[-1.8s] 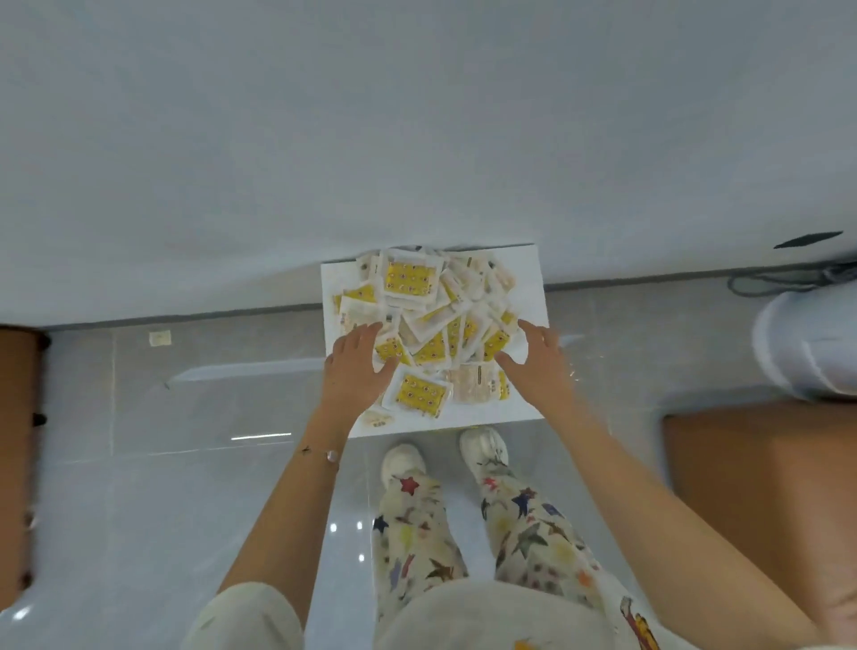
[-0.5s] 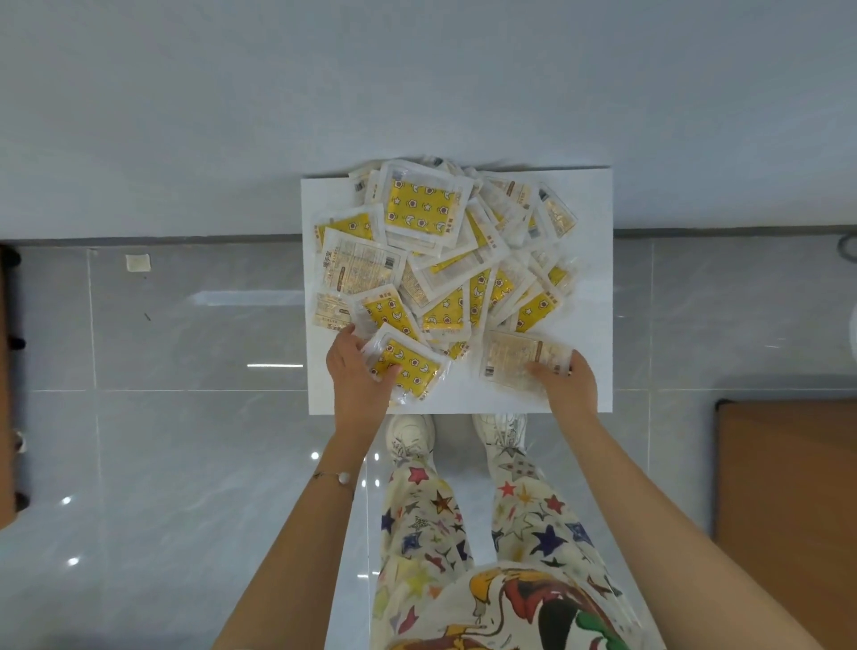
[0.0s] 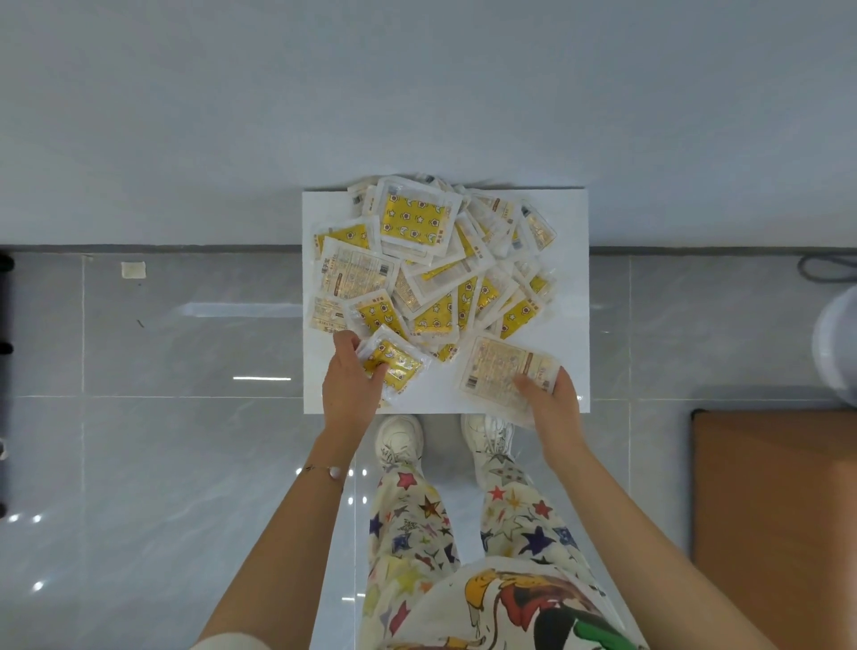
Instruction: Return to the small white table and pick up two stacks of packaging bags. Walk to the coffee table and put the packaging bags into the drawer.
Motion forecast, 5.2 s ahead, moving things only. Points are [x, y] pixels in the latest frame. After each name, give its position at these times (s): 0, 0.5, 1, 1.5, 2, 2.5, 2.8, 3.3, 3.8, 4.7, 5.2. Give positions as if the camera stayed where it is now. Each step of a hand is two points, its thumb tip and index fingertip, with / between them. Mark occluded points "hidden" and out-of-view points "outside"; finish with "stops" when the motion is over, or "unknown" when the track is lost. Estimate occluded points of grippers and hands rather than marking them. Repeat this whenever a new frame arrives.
stack of yellow patterned packets: [392, 359] [320, 355] outside outside outside outside outside outside outside outside outside
stack of white printed packets: [509, 374] [458, 291] [82, 461] outside outside outside outside outside outside outside outside
left hand: [385, 363]/[361, 343] [309, 376]/[286, 359] outside unknown
right hand: [517, 374]/[525, 361] [479, 283]/[495, 243] outside outside outside outside outside outside outside outside outside

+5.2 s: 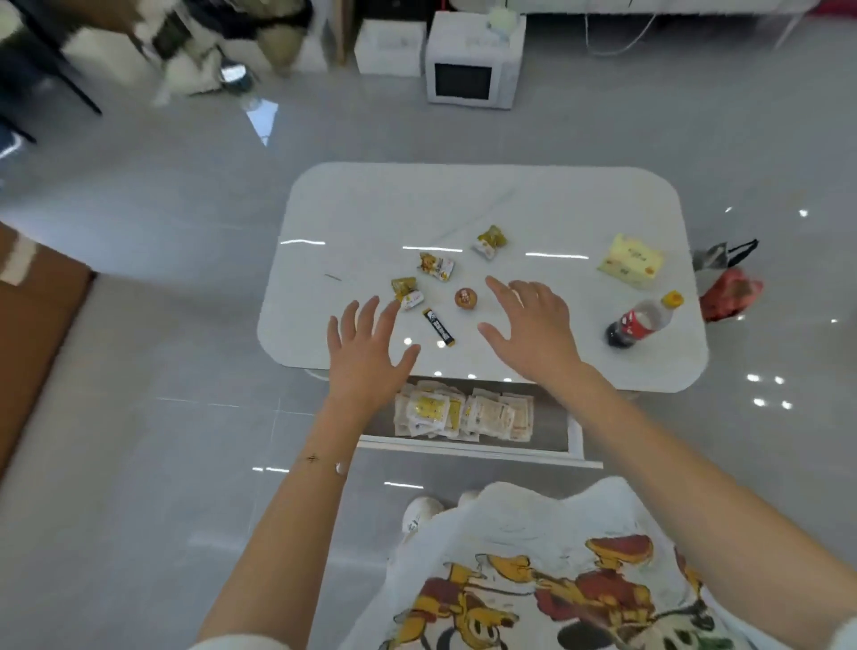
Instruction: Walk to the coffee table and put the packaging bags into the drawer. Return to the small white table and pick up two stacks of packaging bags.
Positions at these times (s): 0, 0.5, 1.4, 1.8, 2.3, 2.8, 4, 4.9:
left hand: [415, 342]/[394, 300] [63, 540]/[17, 493] outside outside outside outside outside outside
right hand: [484, 318]/[496, 272] [152, 450]/[103, 397] outside outside outside outside outside outside

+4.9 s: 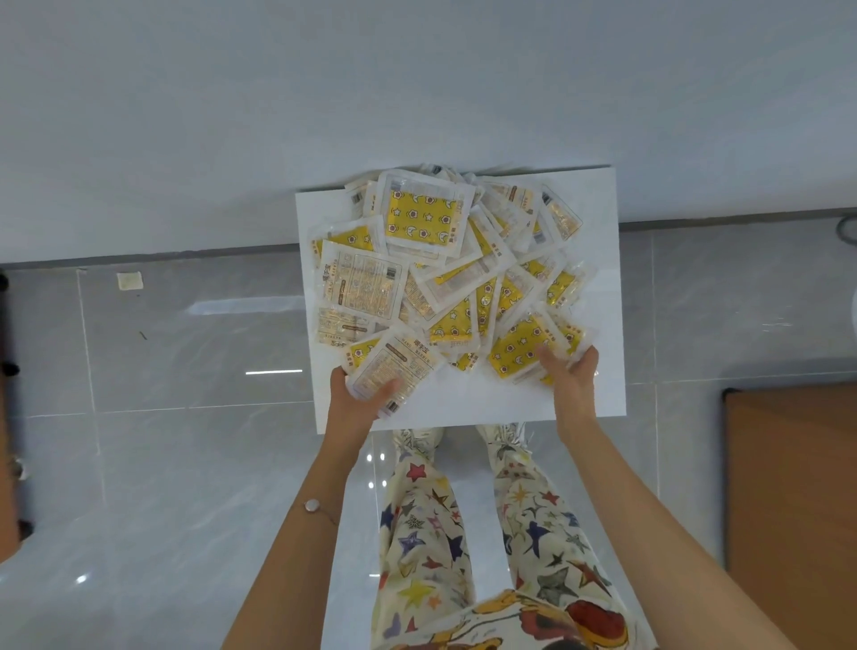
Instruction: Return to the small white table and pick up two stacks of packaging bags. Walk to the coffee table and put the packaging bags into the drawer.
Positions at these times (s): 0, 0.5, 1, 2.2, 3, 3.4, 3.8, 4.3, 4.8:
stack of white printed packets: [391, 367] [392, 376] [354, 400] outside outside outside outside outside outside
fanned stack of yellow patterned packets: [530, 346] [552, 370] [584, 323] outside outside outside outside outside outside
left hand: [396, 380]/[367, 368] [391, 392]/[371, 371] [340, 452]/[305, 414] unknown
right hand: [534, 349]/[564, 338] [558, 369]/[572, 360] [628, 324]/[657, 255] unknown

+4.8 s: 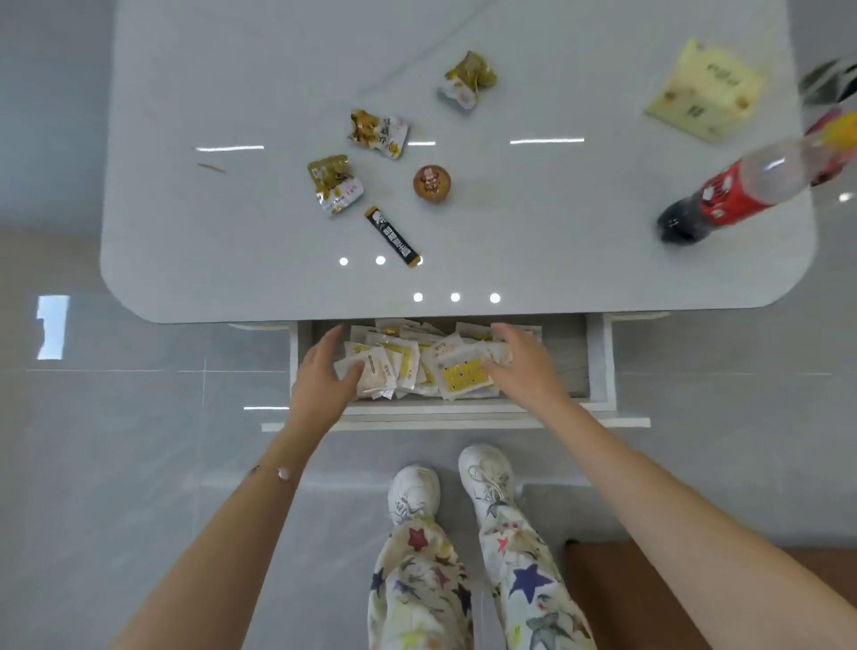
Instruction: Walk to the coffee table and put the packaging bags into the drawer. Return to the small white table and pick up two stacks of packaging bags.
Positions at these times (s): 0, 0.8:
stack of white printed packets: [367, 370] outside

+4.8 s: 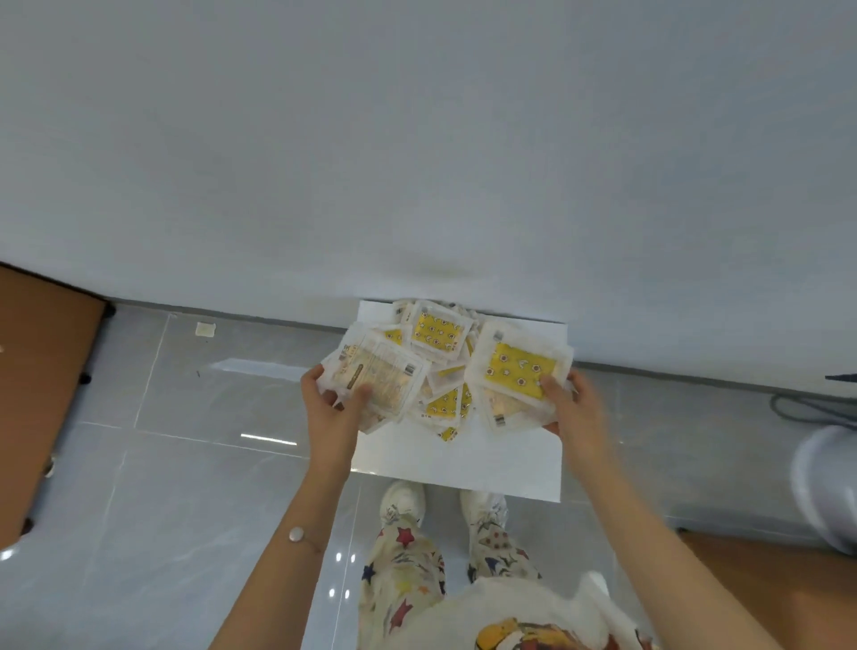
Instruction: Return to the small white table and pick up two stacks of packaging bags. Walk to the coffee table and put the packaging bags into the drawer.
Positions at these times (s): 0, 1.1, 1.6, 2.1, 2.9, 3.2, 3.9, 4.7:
stack of white printed packets: [375, 374] outside outside outside outside outside outside outside
stack of yellow and white packets: [518, 374] outside outside outside outside outside outside outside
left hand: [370, 387]/[334, 366] outside outside outside outside outside outside outside
right hand: [544, 376]/[547, 366] outside outside outside outside outside outside outside

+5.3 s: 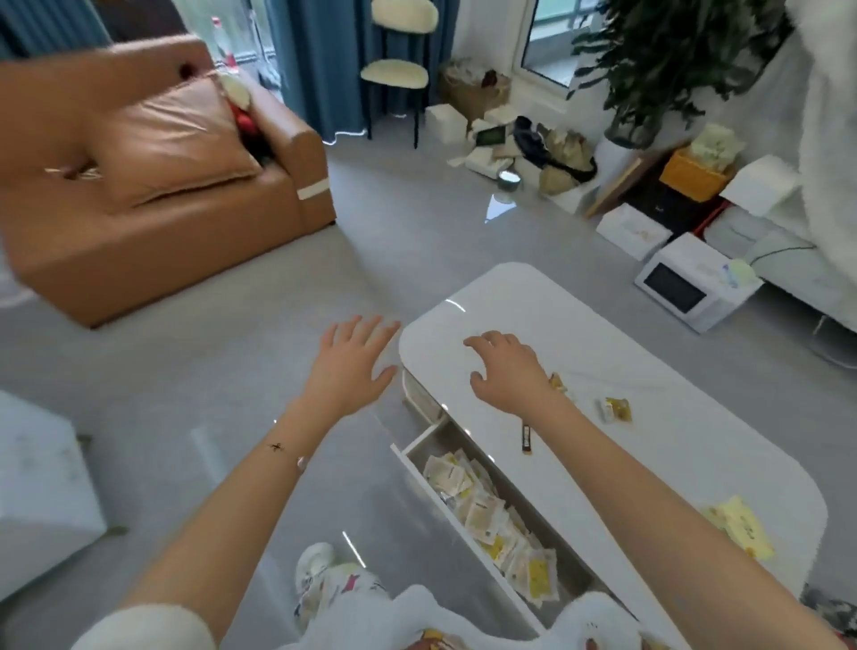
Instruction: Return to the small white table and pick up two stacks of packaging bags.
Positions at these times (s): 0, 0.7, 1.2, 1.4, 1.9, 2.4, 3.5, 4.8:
left hand: [397, 361]/[394, 317] [55, 295]/[31, 255] outside outside outside outside outside outside
right hand: [475, 370]/[468, 336] [127, 275]/[107, 238] outside outside outside outside outside outside

